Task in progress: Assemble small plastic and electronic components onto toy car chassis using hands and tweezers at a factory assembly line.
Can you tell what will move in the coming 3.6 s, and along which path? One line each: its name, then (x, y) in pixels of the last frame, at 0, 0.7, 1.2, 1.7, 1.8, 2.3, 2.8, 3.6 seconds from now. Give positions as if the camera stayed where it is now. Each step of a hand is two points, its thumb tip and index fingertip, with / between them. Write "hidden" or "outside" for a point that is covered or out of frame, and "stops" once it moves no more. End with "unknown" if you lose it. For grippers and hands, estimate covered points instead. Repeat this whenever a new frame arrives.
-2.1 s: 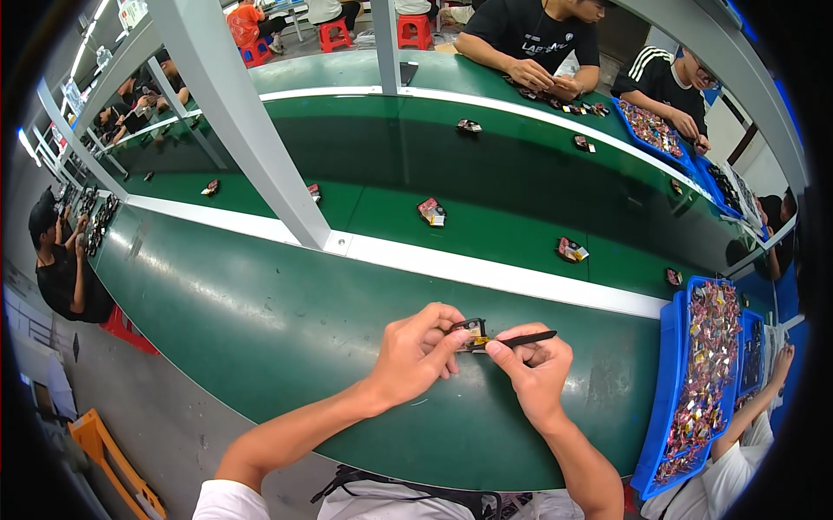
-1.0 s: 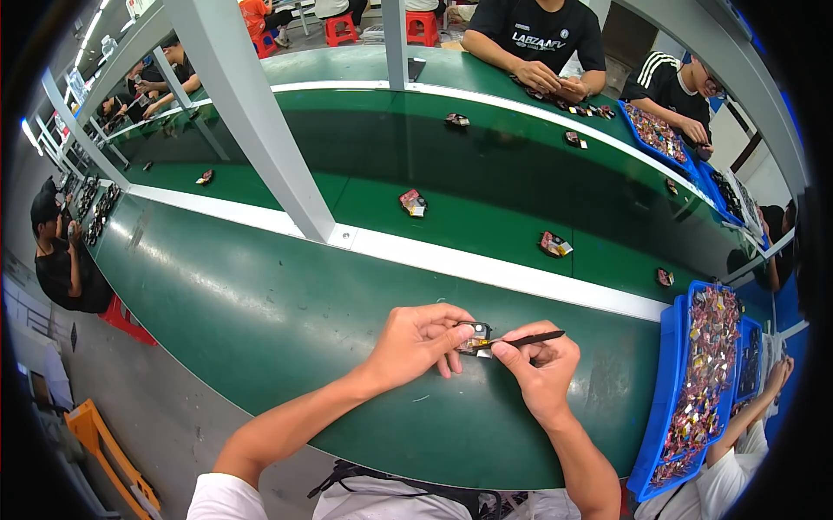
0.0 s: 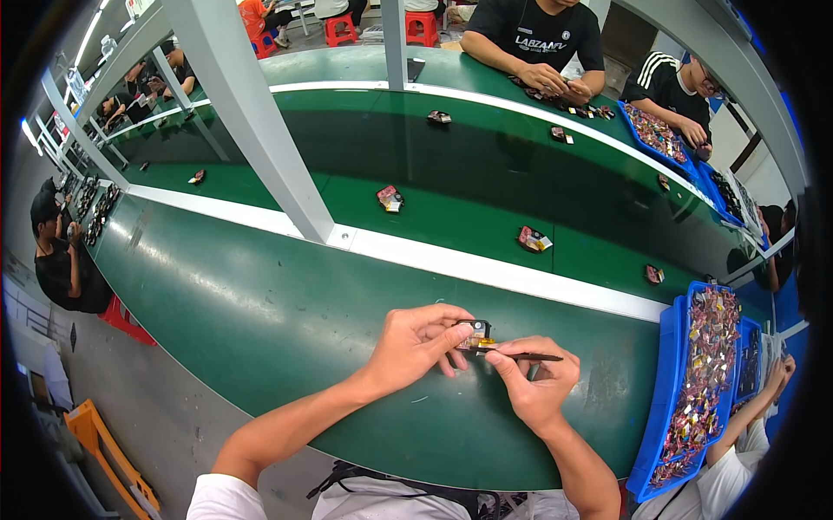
black tweezers: (523, 356) (519, 356) (509, 374) (510, 350) (522, 338) (521, 335) (539, 329) (523, 339)
small black chassis with circuit board: (475, 337) (473, 339) (478, 343) (483, 310) (471, 248) (437, 202) stops
small black chassis with circuit board: (534, 239) (534, 239) (534, 239) (534, 239) (534, 239) (533, 245) (559, 320) (530, 349)
left hand: (466, 328)/(472, 320) (465, 330)/(471, 320) (470, 336)/(475, 320) (463, 293)/(463, 287) (452, 238)/(451, 236) (475, 214)/(471, 213) (467, 271)/(465, 266) (472, 327)/(474, 317)
right hand: (492, 350)/(503, 348) (489, 354)/(500, 346) (483, 361)/(488, 363) (491, 345)/(502, 345) (503, 336)/(517, 333) (502, 333)/(515, 328) (518, 331)/(527, 324) (503, 341)/(512, 332)

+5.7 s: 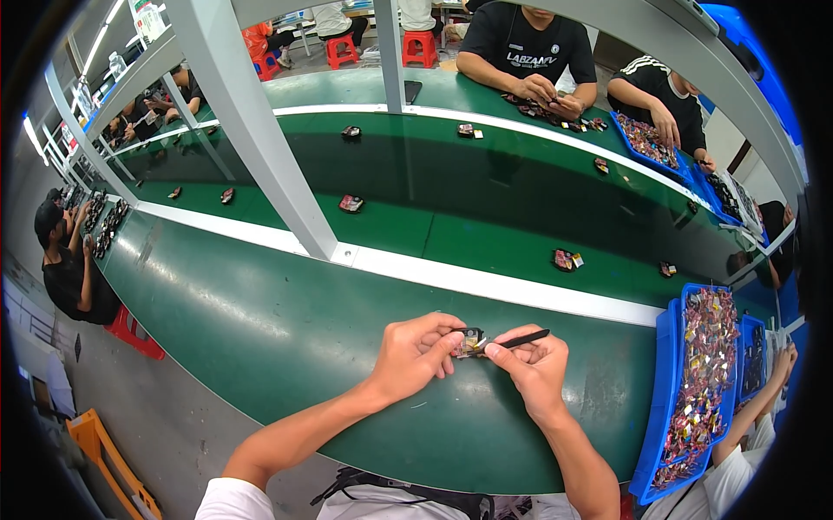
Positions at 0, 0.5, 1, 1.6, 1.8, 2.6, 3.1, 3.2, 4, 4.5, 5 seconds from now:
black tweezers: hidden (517, 353) (516, 356) (516, 359) (517, 359) (515, 360) (514, 371) (505, 375) (520, 336) (522, 340) (525, 343)
small black chassis with circuit board: (470, 342) (474, 343) (472, 342) (473, 340) (474, 341) (476, 344) (479, 347) (475, 348) (403, 211) stops
small black chassis with circuit board: (566, 260) (566, 260) (566, 260) (566, 260) (566, 260) (566, 260) (566, 260) (566, 260) (566, 260) (530, 254) (531, 291)
left hand: (456, 336)/(462, 329) (462, 337)/(467, 332) (459, 336)/(465, 329) (460, 336)/(466, 328) (460, 334)/(466, 326) (461, 334)/(468, 328) (472, 345)/(474, 337) (469, 347)/(469, 336) (399, 208)/(393, 202) (483, 229)/(474, 230) (462, 266)/(454, 270)

